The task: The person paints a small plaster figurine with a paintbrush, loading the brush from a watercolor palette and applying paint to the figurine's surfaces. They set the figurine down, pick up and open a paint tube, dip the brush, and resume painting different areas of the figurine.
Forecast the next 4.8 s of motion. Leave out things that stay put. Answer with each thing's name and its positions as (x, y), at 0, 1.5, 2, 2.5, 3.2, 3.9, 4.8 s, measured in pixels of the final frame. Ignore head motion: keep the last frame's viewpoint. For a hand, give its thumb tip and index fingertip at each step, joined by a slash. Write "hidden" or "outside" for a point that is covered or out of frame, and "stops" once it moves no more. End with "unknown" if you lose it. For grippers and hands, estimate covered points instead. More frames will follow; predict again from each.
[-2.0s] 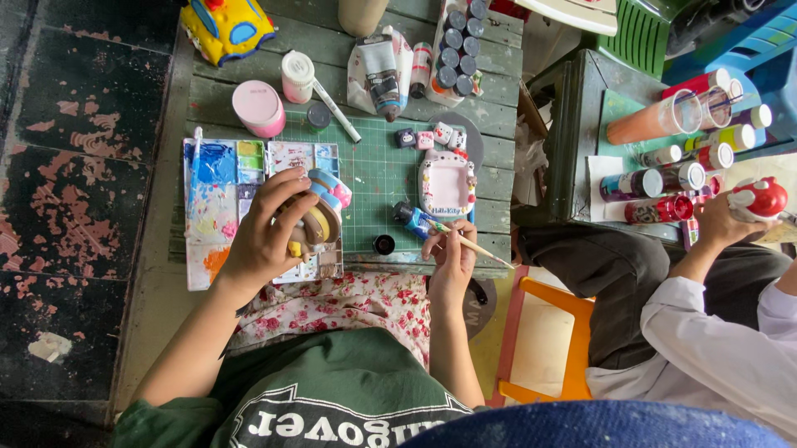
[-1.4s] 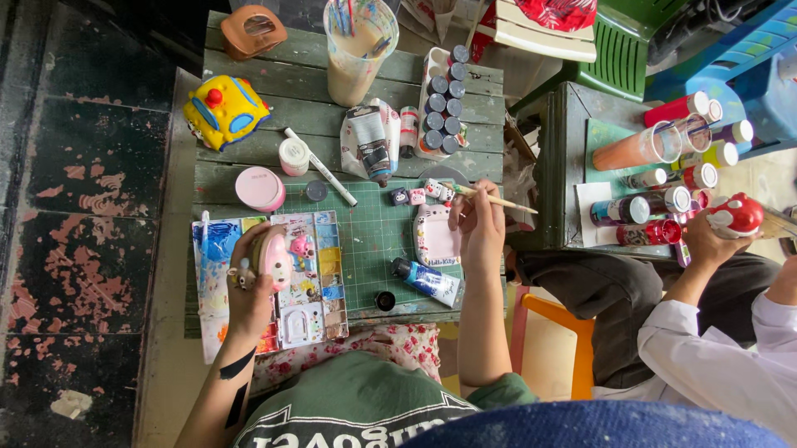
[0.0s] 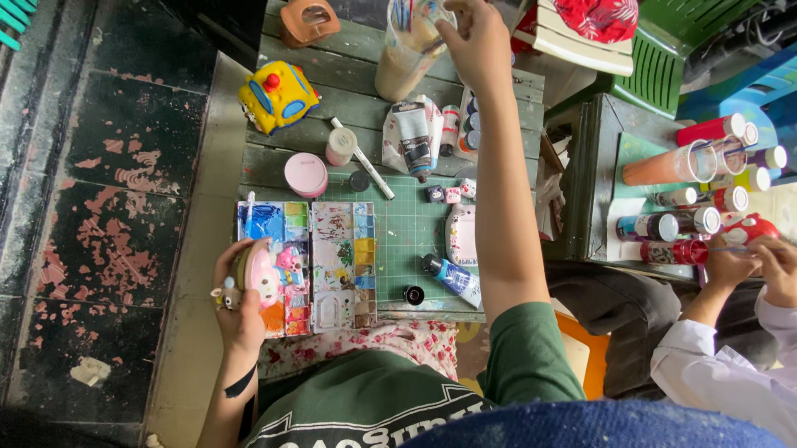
small painted plaster figurine: (261, 275) (283, 277) (305, 289) (295, 287) (171, 342) (162, 379) (180, 399)
red-handled paintbrush: hidden hidden hidden (479, 18) (403, 238) (346, 266) (335, 277)
left hand: (253, 289)/(246, 243) (309, 301)/(254, 248) (336, 308)/(277, 280) (328, 307)/(267, 276) (207, 354)/(122, 320) (197, 380)/(113, 361) (220, 399)/(136, 383)

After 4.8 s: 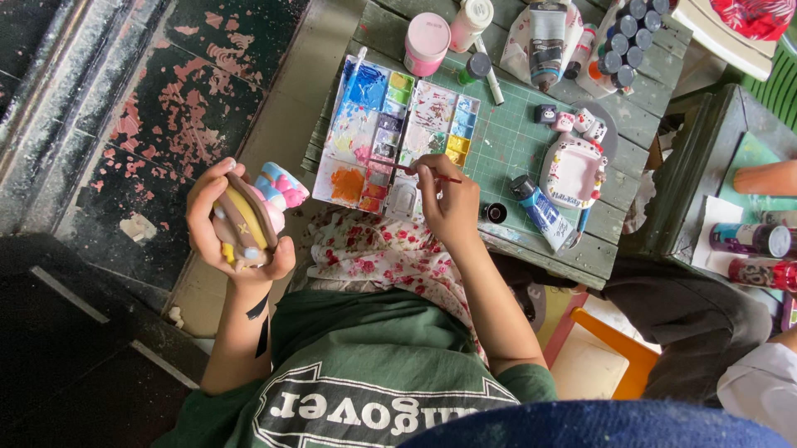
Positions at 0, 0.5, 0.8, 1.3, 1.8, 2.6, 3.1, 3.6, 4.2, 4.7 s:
small painted plaster figurine: (253, 215) (369, 258) (416, 275) (420, 282) stops
red-handled paintbrush: (417, 171) (525, 227) (545, 303) (526, 321) stops
left hand: (289, 234)/(218, 180) (392, 275)/(363, 247) (432, 306)/(420, 274) (436, 319)/(424, 284) (436, 317)/(425, 284) (434, 314)/(421, 281) (434, 318)/(421, 285) (434, 315)/(420, 288) (435, 317)/(423, 286) (434, 308)/(421, 290)
right hand: (421, 163)/(417, 166) (537, 237)/(532, 223) (540, 292)/(540, 286) (497, 297)/(496, 294) (489, 291)/(487, 290) (494, 292)/(493, 289) (491, 297)/(490, 293) (495, 300)/(494, 295) (489, 303)/(491, 298) (496, 297)/(496, 293)

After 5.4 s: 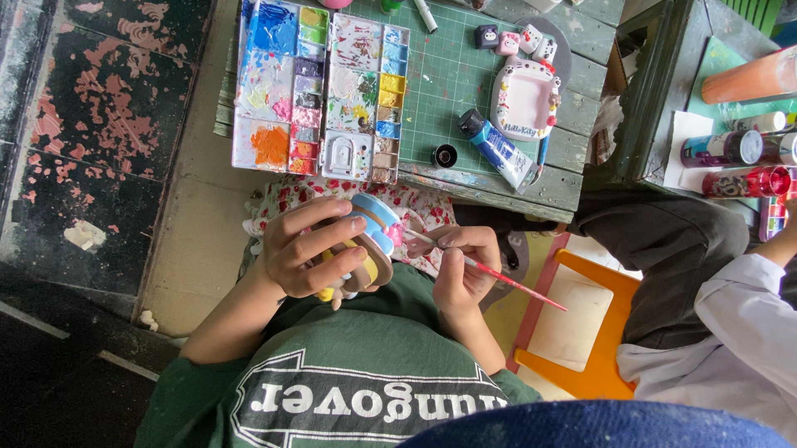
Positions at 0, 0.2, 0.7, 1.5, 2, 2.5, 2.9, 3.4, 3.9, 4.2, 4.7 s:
left hand: (380, 280)/(360, 252) (381, 276)/(362, 252) (384, 269)/(363, 252) (381, 257)/(363, 250) (380, 254)/(363, 249) (380, 256)/(365, 251) (380, 258)/(365, 253) (378, 264)/(363, 254) (383, 269)/(362, 250) (382, 262)/(364, 251) (374, 259)/(362, 251)
right hand: (452, 246)/(451, 241) (456, 245)/(454, 241) (449, 243)/(448, 239) (451, 241)/(450, 237) (449, 248)/(451, 241) (437, 248)/(441, 245) (435, 251)/(439, 246) (438, 248)/(440, 245) (439, 248)/(441, 245) (441, 251)/(445, 248) (435, 249)/(438, 248)

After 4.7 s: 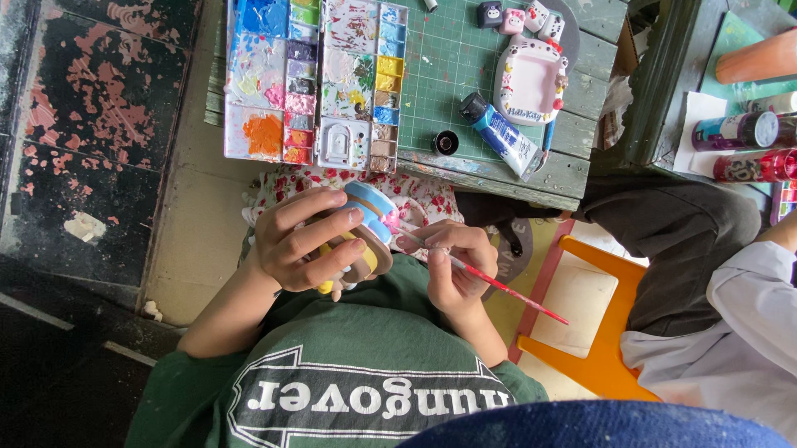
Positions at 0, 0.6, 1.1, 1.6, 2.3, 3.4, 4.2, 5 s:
small painted plaster figurine: (357, 235) (355, 234) (354, 234) (354, 234) (351, 231) (343, 221) (343, 223) (337, 212)
red-handled paintbrush: (481, 274) (484, 275) (490, 279) (494, 280) (493, 256) (491, 258) (488, 256) (501, 252)
left hand: (373, 251)/(360, 244) (371, 249)/(357, 242) (379, 256)/(355, 243) (378, 258)/(354, 243) (380, 265)/(347, 233) (374, 248)/(331, 177) (375, 249)/(332, 179) (359, 239)/(324, 161)
right hand: (436, 241)/(439, 239) (441, 242)/(444, 238) (443, 245)/(443, 243) (448, 249)/(450, 242) (479, 237)/(481, 232) (448, 235)/(458, 230) (443, 230)/(451, 227) (471, 229)/(475, 228)

